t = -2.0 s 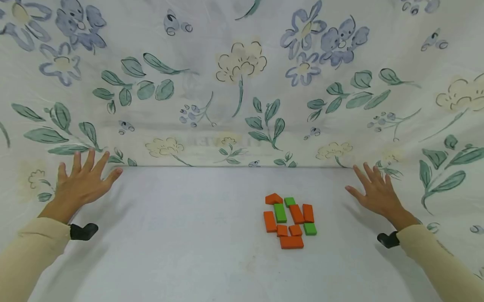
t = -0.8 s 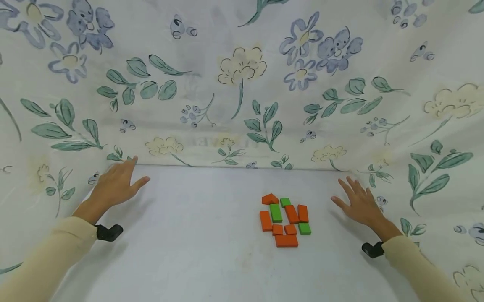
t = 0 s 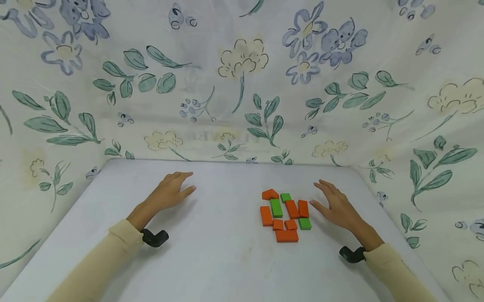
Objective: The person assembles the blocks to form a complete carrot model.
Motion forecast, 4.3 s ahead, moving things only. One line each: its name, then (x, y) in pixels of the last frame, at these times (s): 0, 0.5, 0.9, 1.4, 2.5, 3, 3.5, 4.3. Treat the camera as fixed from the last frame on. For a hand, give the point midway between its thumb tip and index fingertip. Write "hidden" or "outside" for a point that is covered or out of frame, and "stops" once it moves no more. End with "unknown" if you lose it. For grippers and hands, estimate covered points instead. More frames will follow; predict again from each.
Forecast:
orange rectangular block: (266, 216) (266, 216) (266, 216) (268, 216) (241, 211) (210, 211) stops
left hand: (188, 181) (221, 188) (246, 200) (264, 217) (236, 212) (207, 211) stops
right hand: (308, 194) (293, 199) (291, 205) (289, 207) (288, 210) (289, 209) (289, 210) (287, 205)

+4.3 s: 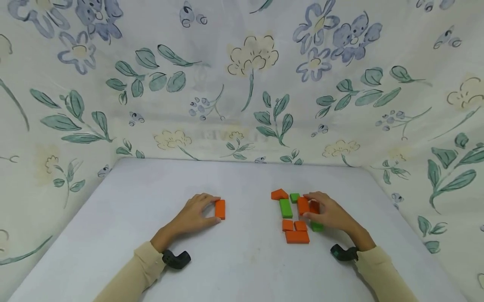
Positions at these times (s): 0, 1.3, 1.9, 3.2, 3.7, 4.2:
orange rectangular block: (303, 207) (247, 202) (233, 210) stops
right hand: (298, 206) (242, 202) (228, 210) stops

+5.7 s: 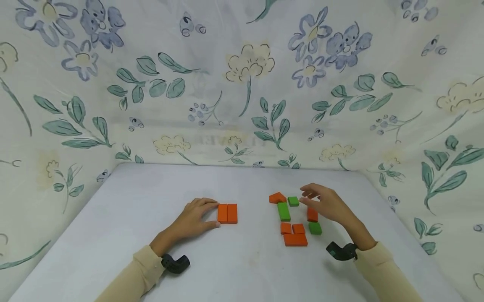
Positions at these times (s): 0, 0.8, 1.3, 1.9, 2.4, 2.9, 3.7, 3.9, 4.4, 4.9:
orange rectangular block: (312, 215) (313, 212) (313, 212) (280, 203) (243, 212) (243, 211) (241, 211) (243, 212) stops
right hand: (295, 196) (309, 212) (308, 213) (277, 205) (241, 212) (239, 213) (238, 212) (240, 213) (255, 209) (295, 226)

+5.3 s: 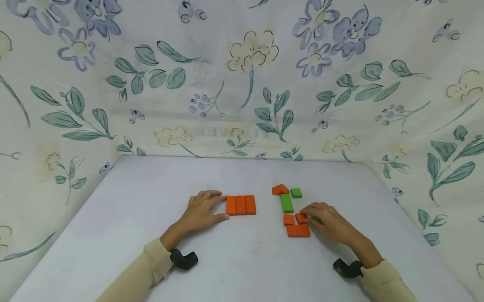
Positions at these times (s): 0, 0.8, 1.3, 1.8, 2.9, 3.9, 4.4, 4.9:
small orange square block: (301, 218) (301, 213) (300, 206) (273, 206) (237, 219) stops
right hand: (299, 218) (297, 215) (297, 209) (271, 209) (233, 220) (234, 220) (239, 215) (284, 218)

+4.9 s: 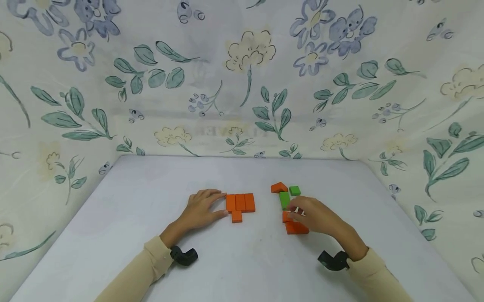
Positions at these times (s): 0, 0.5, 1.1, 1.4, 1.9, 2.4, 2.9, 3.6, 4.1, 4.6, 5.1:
small orange square block: (287, 216) (287, 216) (287, 216) (287, 216) (280, 213) (256, 213) (248, 215) stops
right hand: (283, 216) (286, 218) (286, 218) (285, 219) (277, 215) (253, 216) (245, 217) (243, 216) (243, 216) (253, 206) (289, 226)

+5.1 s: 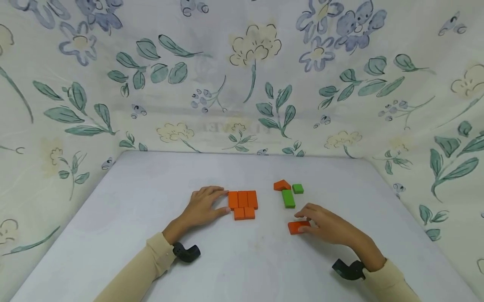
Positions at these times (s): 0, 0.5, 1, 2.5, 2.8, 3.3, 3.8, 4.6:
orange rectangular block: (299, 227) (298, 228) (299, 229) (273, 220) (258, 223) (244, 226) stops
right hand: (292, 224) (300, 230) (301, 230) (277, 219) (262, 220) (248, 222) (246, 223) (246, 225)

